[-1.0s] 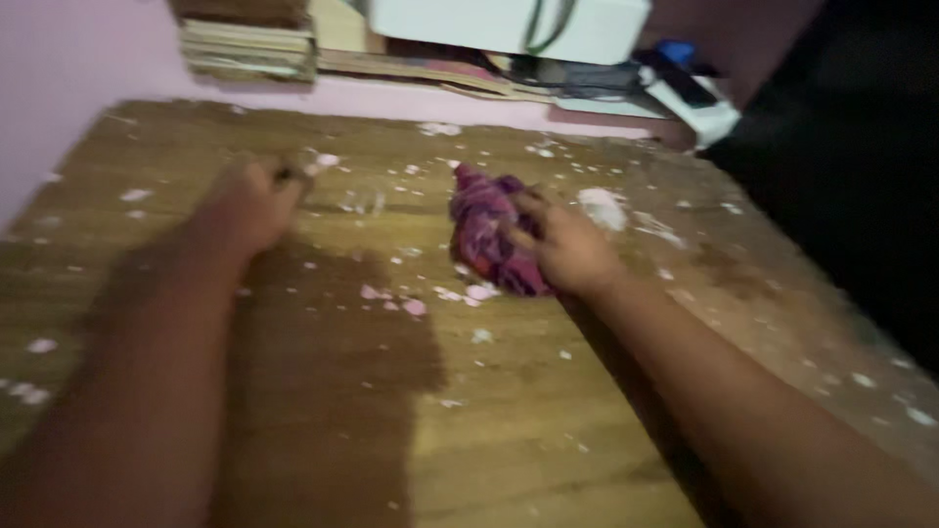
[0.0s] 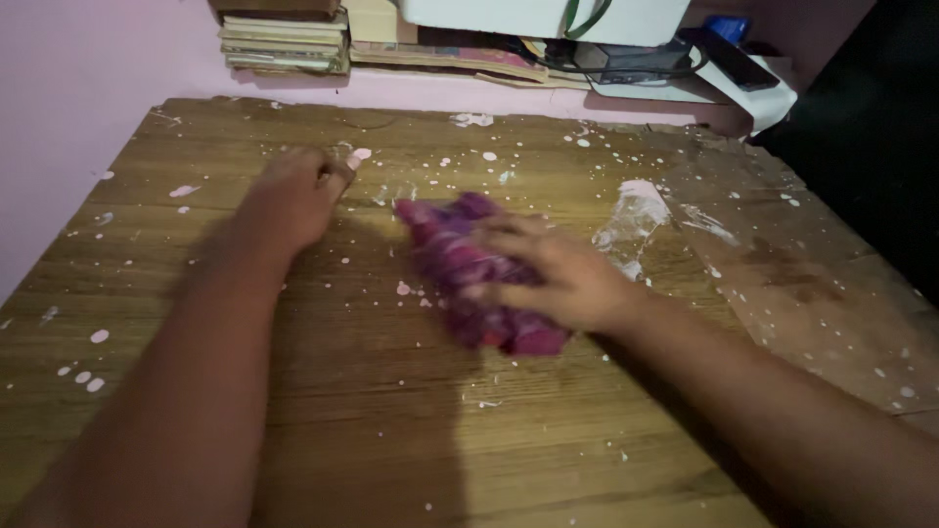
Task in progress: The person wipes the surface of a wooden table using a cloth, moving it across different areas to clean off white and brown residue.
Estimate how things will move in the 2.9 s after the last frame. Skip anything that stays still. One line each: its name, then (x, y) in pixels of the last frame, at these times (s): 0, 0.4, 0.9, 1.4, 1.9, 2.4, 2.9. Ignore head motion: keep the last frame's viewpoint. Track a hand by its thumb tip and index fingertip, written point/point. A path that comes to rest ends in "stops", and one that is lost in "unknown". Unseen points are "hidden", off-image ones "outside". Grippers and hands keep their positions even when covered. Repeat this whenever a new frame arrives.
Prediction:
crumpled purple cloth: (477, 274) (489, 178) (413, 190) (290, 120) (409, 146) (532, 162) (578, 226)
left hand: (350, 171)/(332, 175) (347, 174)/(330, 172) (342, 178)/(332, 176) (336, 153)/(314, 144) (358, 195)/(330, 166) (441, 232)/(395, 170) (473, 242)/(427, 182)
right hand: (476, 293)/(465, 245) (474, 183)/(499, 143) (417, 206)/(422, 174) (319, 161)/(301, 131) (406, 151)/(399, 131) (530, 167)/(525, 146) (586, 271)/(562, 220)

